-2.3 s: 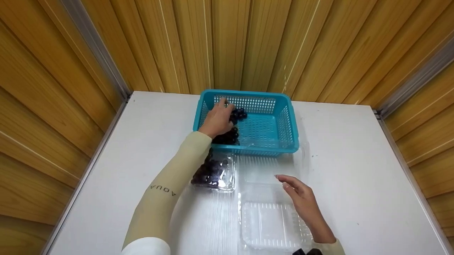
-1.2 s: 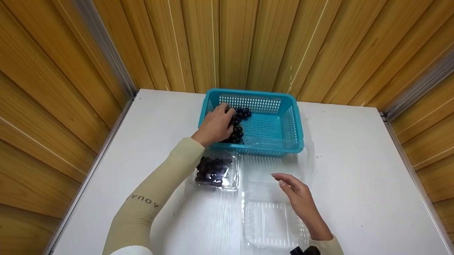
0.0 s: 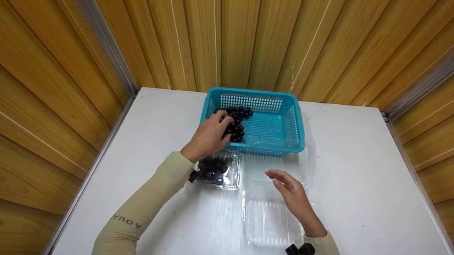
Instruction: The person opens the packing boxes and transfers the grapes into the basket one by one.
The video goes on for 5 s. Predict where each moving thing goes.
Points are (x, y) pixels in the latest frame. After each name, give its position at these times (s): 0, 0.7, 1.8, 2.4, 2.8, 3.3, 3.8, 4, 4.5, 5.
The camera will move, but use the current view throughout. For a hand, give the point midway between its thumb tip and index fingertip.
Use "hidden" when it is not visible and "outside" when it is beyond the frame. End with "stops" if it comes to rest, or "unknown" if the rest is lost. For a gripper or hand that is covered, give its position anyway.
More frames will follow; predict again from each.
left hand: (236, 130) (235, 136) (234, 156) (237, 172) (232, 174) (231, 174) (230, 173) (230, 172) (227, 172) (226, 172)
right hand: (275, 178) (271, 178) (264, 180) (259, 184) (257, 184) (255, 184) (252, 184) (251, 184) (249, 185) (242, 185)

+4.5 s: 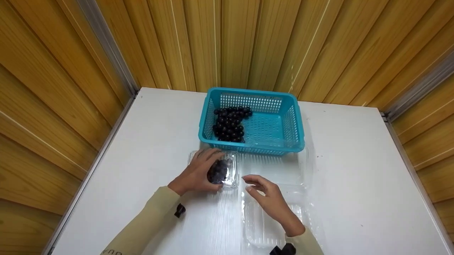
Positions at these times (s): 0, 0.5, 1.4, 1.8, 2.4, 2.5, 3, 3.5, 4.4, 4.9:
bunch of dark purple grapes: (216, 171) (216, 172) (216, 172) (216, 171) (215, 170) (215, 170) (213, 170) (213, 170) (210, 177) (211, 178)
left hand: (227, 172) (226, 172) (227, 172) (227, 171) (226, 169) (226, 169) (223, 167) (222, 166) (220, 158) (223, 159)
right hand: (249, 185) (242, 184) (236, 178) (236, 177) (238, 174) (238, 173) (239, 171) (236, 173) (233, 176) (234, 179)

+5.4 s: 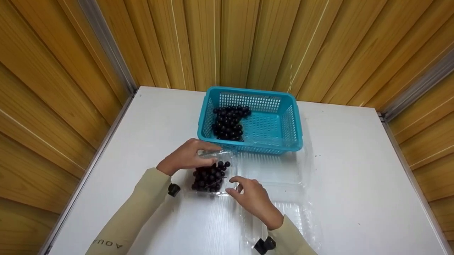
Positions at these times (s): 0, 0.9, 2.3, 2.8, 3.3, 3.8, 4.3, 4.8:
bunch of dark purple grapes: (210, 178) (204, 187) (207, 197) (208, 199) (208, 199) (213, 200) stops
left hand: (223, 157) (228, 154) (232, 144) (225, 175) (221, 201) (222, 204) (222, 204) (223, 197)

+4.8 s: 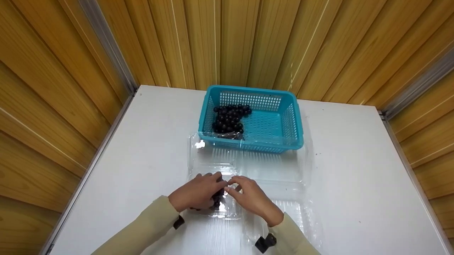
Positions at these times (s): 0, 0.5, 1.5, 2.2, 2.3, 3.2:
bunch of dark purple grapes: (213, 198) (212, 198) (214, 187) (222, 171) (224, 167) (241, 125)
left hand: (224, 196) (220, 194) (212, 178) (219, 157) (222, 153) (243, 108)
right hand: (229, 190) (229, 191) (230, 187) (236, 183) (236, 182) (244, 183)

